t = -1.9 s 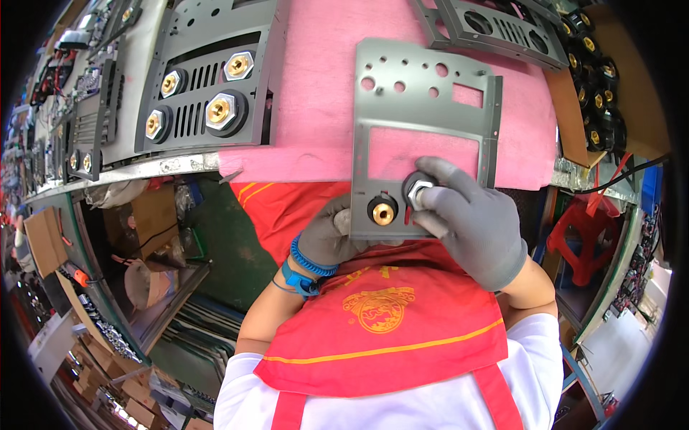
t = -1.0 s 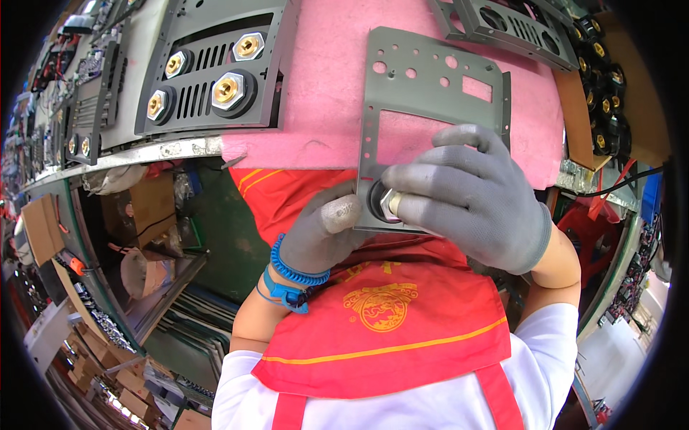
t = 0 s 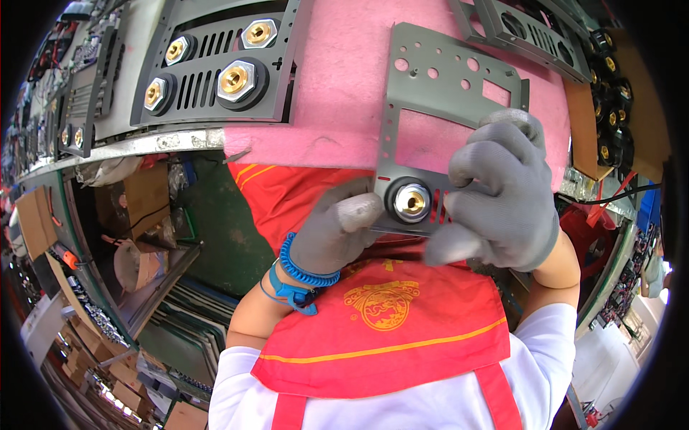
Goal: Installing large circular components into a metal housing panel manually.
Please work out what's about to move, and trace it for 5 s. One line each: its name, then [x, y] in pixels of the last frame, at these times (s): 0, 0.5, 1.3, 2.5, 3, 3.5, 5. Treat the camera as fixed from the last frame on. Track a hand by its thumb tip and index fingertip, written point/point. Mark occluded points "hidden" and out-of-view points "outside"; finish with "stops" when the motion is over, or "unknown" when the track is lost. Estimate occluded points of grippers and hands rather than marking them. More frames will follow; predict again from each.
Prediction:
gray metal housing panel: [447, 131] [449, 128] [404, 107] [442, 103] [442, 103] [442, 103] [439, 120]
black and brass socket connector: [410, 201] [397, 198] [323, 141] [362, 140] [362, 140] [362, 140] [368, 149]
black ring with silver hex nut: [410, 201] [400, 197] [323, 141] [362, 140] [362, 140] [362, 140] [368, 149]
black and brass socket connector: hidden hidden hidden [420, 231] [391, 228] [388, 222] [446, 203]
black ring with silver hex nut: hidden hidden hidden [432, 236] [402, 234] [464, 153] [453, 203]
left hand: [369, 192]/[415, 180] [360, 197]/[405, 181] [290, 181]/[324, 162] [387, 242]/[401, 212] [356, 246]/[379, 219] [361, 227]/[385, 215] [411, 184]/[422, 183]
right hand: [429, 252]/[462, 202] [415, 229]/[413, 202] [599, 128]/[617, 107] [439, 344]/[425, 355] [407, 268]/[422, 243] [459, 185]/[481, 163] [473, 230]/[467, 209]

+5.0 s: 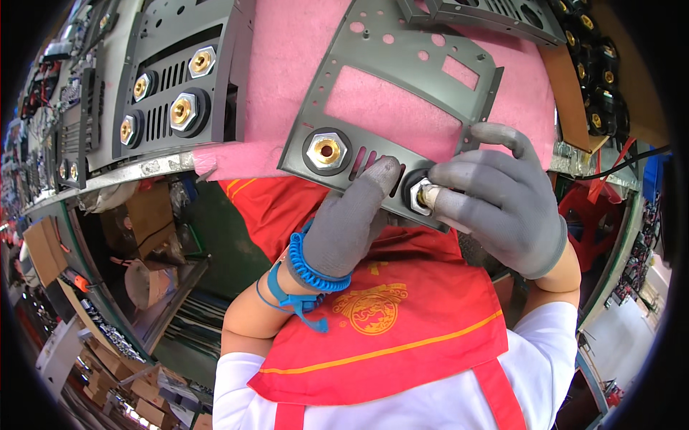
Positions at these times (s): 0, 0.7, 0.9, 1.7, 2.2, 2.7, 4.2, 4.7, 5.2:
gray metal housing panel: [393, 110] [395, 109] [398, 110] [408, 107] [243, 145] [178, 11] [181, 6] stops
gray metal housing panel: hidden hidden hidden hidden hidden hidden outside [372, 126] [386, 131]
gray metal housing panel: hidden hidden hidden hidden hidden hidden hidden [460, 126] [433, 120]
gray metal housing panel: hidden hidden hidden hidden hidden hidden hidden [479, 134] [488, 94]
black and brass socket connector: [326, 150] [329, 151] [334, 152] [340, 148] [180, 247] [125, 75] [130, 73] stops
black ring with silver hex nut: [326, 150] [329, 151] [334, 152] [340, 148] [149, 261] [124, 75] hidden hidden hidden
black and brass socket connector: [423, 195] [424, 192] [429, 192] [438, 194] [395, 273] [204, 46] [185, 34] stops
black ring with silver hex nut: [423, 195] [424, 192] [428, 192] [438, 194] [393, 274] [203, 46] hidden hidden hidden
black and brass socket connector: hidden hidden hidden hidden hidden hidden hidden [623, 116] [462, 165]
left hand: [382, 179]/[397, 177] [396, 189]/[398, 161] [396, 176]/[405, 178] [394, 165]/[406, 186] [343, 290]/[382, 254] [236, 231]/[243, 213] [493, 23]/outside [383, 205]/[398, 171] [399, 257]/[411, 204]
right hand: [451, 220]/[437, 199] [442, 223]/[444, 195] [437, 221]/[442, 196] [466, 253]/[496, 222] [381, 323]/[299, 180] [188, 73]/[167, 42] [609, 112]/[615, 91] [614, 110]/[630, 95] [437, 193]/[461, 107]

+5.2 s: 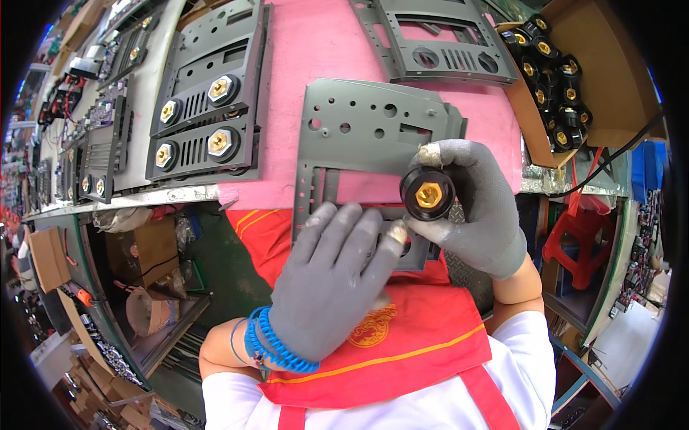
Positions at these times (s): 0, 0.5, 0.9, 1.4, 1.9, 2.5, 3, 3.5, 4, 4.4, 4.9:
gray metal housing panel: [368, 172] [362, 235] [371, 190] [364, 191] [363, 189] [363, 189] [363, 189] [363, 189] [363, 189] [363, 189] [359, 200]
gray metal housing panel: [409, 161] [380, 147] stops
black and brass socket connector: [427, 193] [384, 174] [385, 110] [375, 134] [352, 193] [330, 236] [308, 279] [312, 291] [320, 303] [295, 317] [346, 269]
black ring with silver hex nut: hidden hidden hidden hidden hidden [339, 240] [324, 286] [326, 298] [334, 309] [372, 254] [370, 204]
left hand: [385, 272]/[391, 228] [304, 260]/[286, 235] [346, 252]/[373, 226] [323, 286]/[336, 238] [365, 250]/[331, 203] [315, 264]/[319, 237] [271, 308]/[290, 262] [275, 297]/[321, 270] [278, 295]/[333, 281] [273, 326]/[290, 308] [314, 277]/[356, 240]
right hand: [411, 218]/[423, 149] [379, 194]/[383, 145] [383, 132]/[391, 87] [369, 152]/[378, 105] [377, 201]/[356, 176] [364, 271]/[341, 254] [408, 185]/[404, 136] [347, 320]/[332, 307] [352, 316]/[337, 312] [372, 273]/[371, 262] [376, 227]/[377, 211]

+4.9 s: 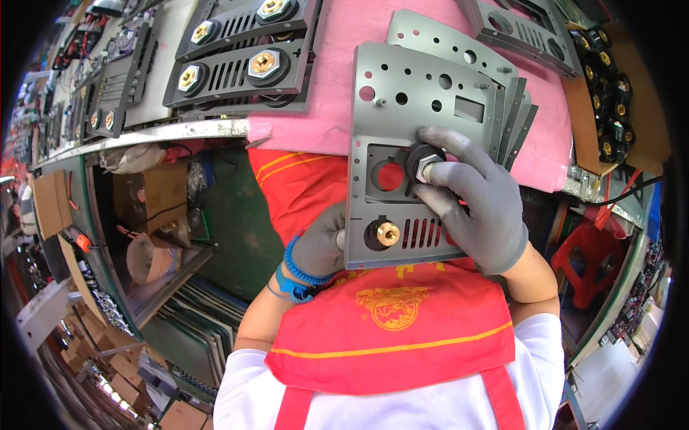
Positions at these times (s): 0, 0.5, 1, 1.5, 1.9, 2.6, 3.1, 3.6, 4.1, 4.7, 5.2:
gray metal housing panel: [420, 156] [414, 154] [425, 131] [445, 117] [439, 100] [432, 118] [407, 149] [417, 136] [438, 120] stops
black and brass socket connector: [384, 233] [384, 237] [385, 208] [438, 188] [436, 174] [398, 202] [333, 202] [346, 188] [379, 181] stops
black ring with silver hex nut: [425, 164] [421, 153] [382, 207] [417, 209] [414, 198] [383, 206] [339, 201] [355, 188] hidden hidden hidden
black and brass socket connector: hidden hidden hidden hidden hidden hidden hidden [613, 156] [550, 153] [459, 226] [394, 279]
black ring with silver hex nut: hidden hidden hidden hidden hidden hidden hidden hidden hidden [477, 226] [411, 289]
left hand: [351, 237]/[396, 204] [351, 227]/[375, 208] [341, 211]/[381, 202] [390, 188]/[414, 189] [392, 176]/[414, 177] [360, 203]/[385, 200] [316, 200]/[307, 183] [324, 192]/[320, 191] [441, 257]/[436, 216] [441, 265]/[425, 224] [338, 315]/[393, 237]
right hand: [426, 192]/[433, 173] [428, 180]/[434, 162] [410, 240]/[394, 211] [418, 241]/[427, 205] [431, 209]/[430, 190] [426, 240]/[428, 217] [549, 128]/[560, 80] [607, 144]/[621, 153] [596, 166]/[536, 103] [470, 265]/[472, 216] [481, 177]/[516, 104]

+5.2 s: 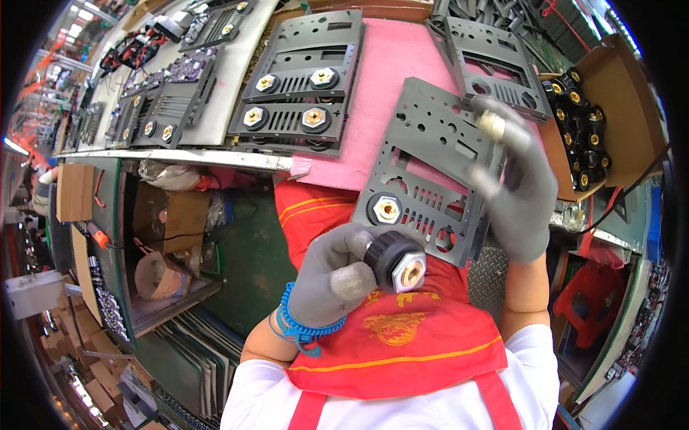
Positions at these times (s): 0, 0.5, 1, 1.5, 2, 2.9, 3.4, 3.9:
gray metal housing panel: [428, 172] [428, 172] [428, 172] [424, 177] [407, 195] [417, 191] [421, 189] [425, 194]
black and brass socket connector: [385, 209] [385, 209] [385, 209] [381, 216] [347, 233] [371, 226] [373, 225] [375, 232]
black and brass socket connector: [394, 261] [412, 240] [412, 232] [395, 266] [423, 266] [441, 256] [445, 257] [449, 266]
black ring with silver hex nut: [406, 269] [424, 243] [422, 235] [446, 214] [433, 208] [443, 257] [446, 258] [449, 266]
left hand: [355, 278]/[394, 238] [380, 259]/[400, 230] [384, 239]/[400, 223] [379, 270]/[394, 265] [398, 257]/[423, 241] [423, 236]/[436, 239] [422, 258]/[435, 241] [417, 265]/[432, 242]
right hand: [452, 195]/[468, 144] [421, 287]/[450, 242] [407, 285]/[438, 239] [442, 237]/[453, 218] [424, 235]/[440, 215] [457, 277]/[455, 257] [450, 285]/[454, 259] [461, 300]/[481, 264]

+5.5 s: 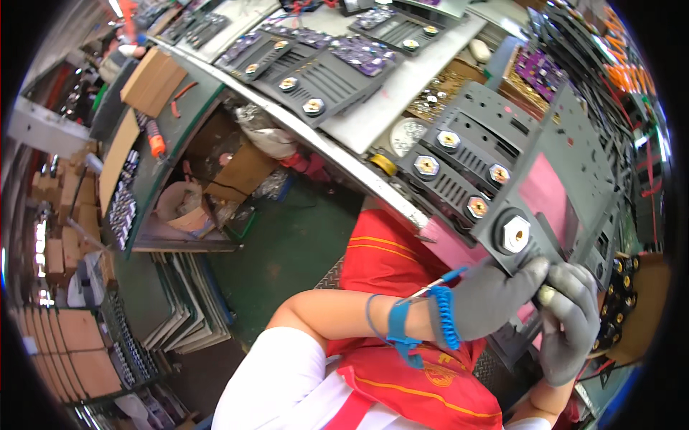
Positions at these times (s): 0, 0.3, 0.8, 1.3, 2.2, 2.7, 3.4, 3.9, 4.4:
gray metal housing panel: [554, 199] [557, 188] [566, 193] [576, 211] [468, 158] [460, 152] stops
gray metal housing panel: [521, 284] [521, 284] [521, 284] [521, 284] [521, 284] [518, 283] [500, 283] [523, 290] [523, 290]
black and brass socket connector: [514, 232] [525, 228] [539, 226] [566, 189] [433, 157] stops
black and brass socket connector: hidden [558, 281] [566, 275] [573, 269] [520, 225] [483, 200] stops
black and brass socket connector: hidden hidden hidden hidden hidden hidden [591, 320] [520, 310] [496, 317]
left hand: [536, 270]/[540, 271] [547, 264]/[553, 262] [553, 266]/[553, 259] [458, 170]/[466, 165] [433, 125]/[435, 116] [477, 332]/[495, 324] [453, 336]/[468, 332] [503, 331]/[521, 304] [482, 305]/[488, 304]
right hand: [541, 306]/[554, 293] [571, 287]/[585, 262] [547, 288]/[578, 246] [545, 271]/[576, 209] [464, 232]/[467, 183] [594, 342]/[612, 319] [594, 332]/[598, 301] [522, 323]/[529, 289] [485, 365]/[483, 360]

